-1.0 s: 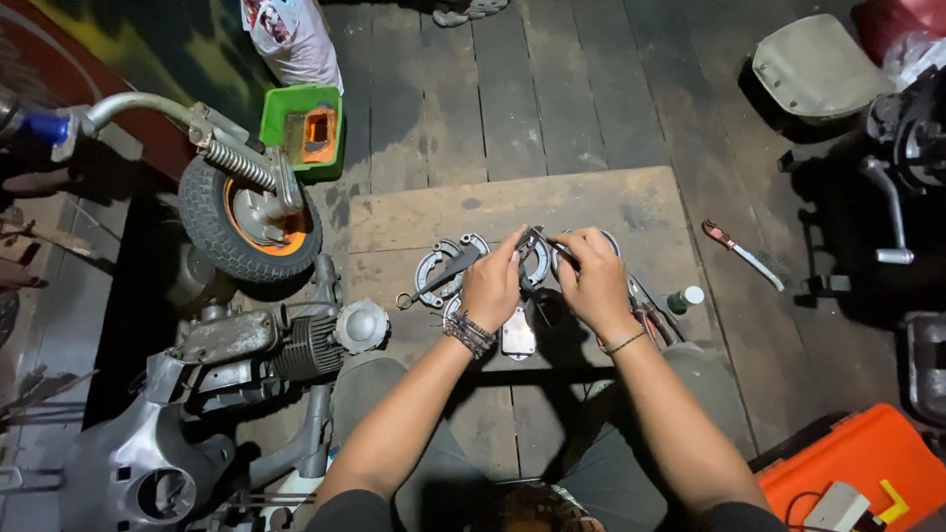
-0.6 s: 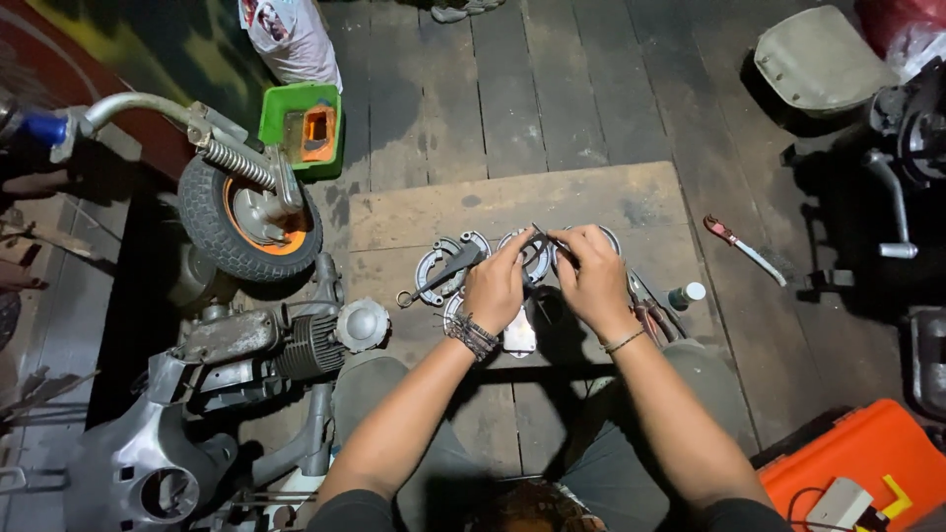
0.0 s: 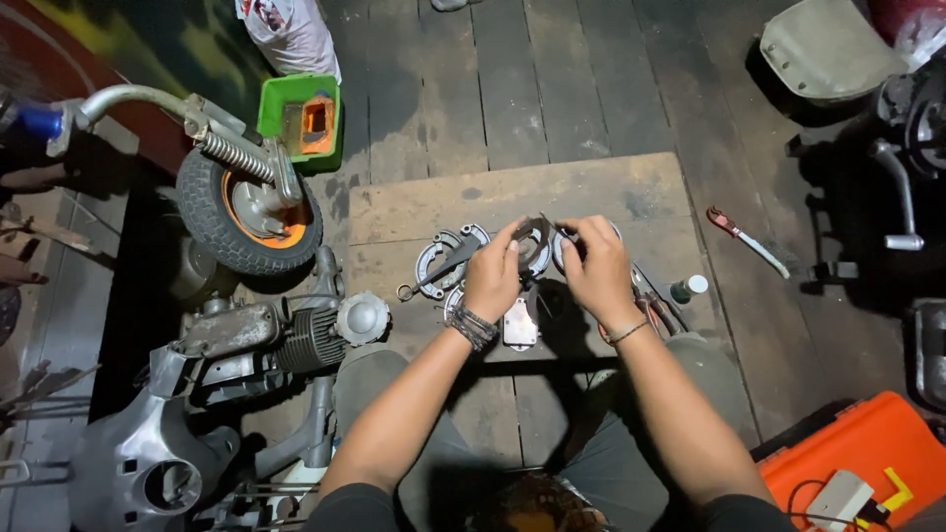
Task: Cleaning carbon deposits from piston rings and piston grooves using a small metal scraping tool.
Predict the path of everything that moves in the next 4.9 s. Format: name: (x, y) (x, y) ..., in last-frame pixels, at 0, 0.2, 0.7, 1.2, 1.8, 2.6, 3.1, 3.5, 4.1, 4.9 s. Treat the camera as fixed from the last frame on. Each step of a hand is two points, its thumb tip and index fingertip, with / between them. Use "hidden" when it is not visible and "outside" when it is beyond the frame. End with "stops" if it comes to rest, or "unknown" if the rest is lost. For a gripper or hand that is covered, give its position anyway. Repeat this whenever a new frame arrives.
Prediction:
small metal scraping tool: (559, 229) (563, 225) (562, 220) (542, 243) (544, 237) (537, 244) (548, 233) (551, 231) (537, 242) (536, 242)
right hand: (566, 242)/(557, 224) (562, 237)/(563, 214) (566, 234)/(558, 211) (551, 252)/(536, 231) (556, 253)/(541, 227) (551, 257)/(534, 234) (554, 251)/(538, 226) (558, 249)/(542, 225) (547, 256)/(531, 232) (546, 255)/(531, 231)

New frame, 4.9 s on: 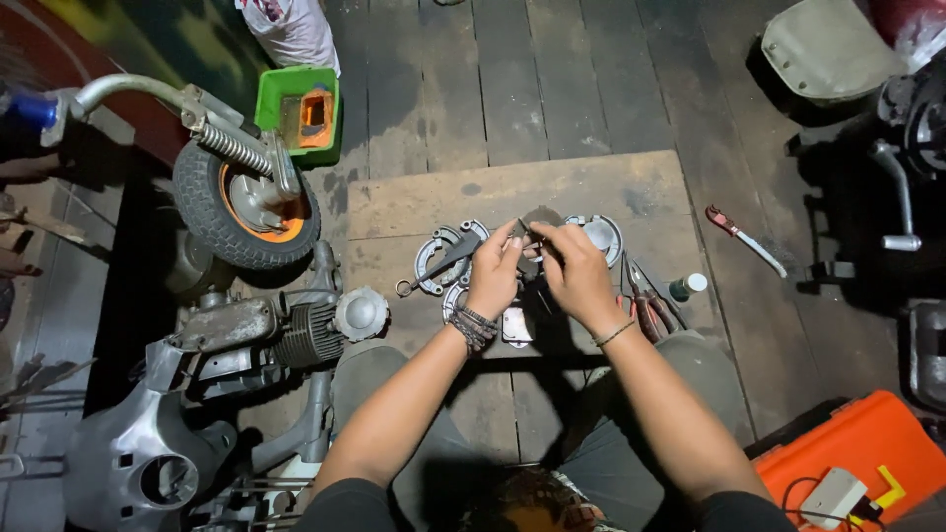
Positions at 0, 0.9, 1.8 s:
small metal scraping tool: (538, 238) (554, 221) (542, 232)

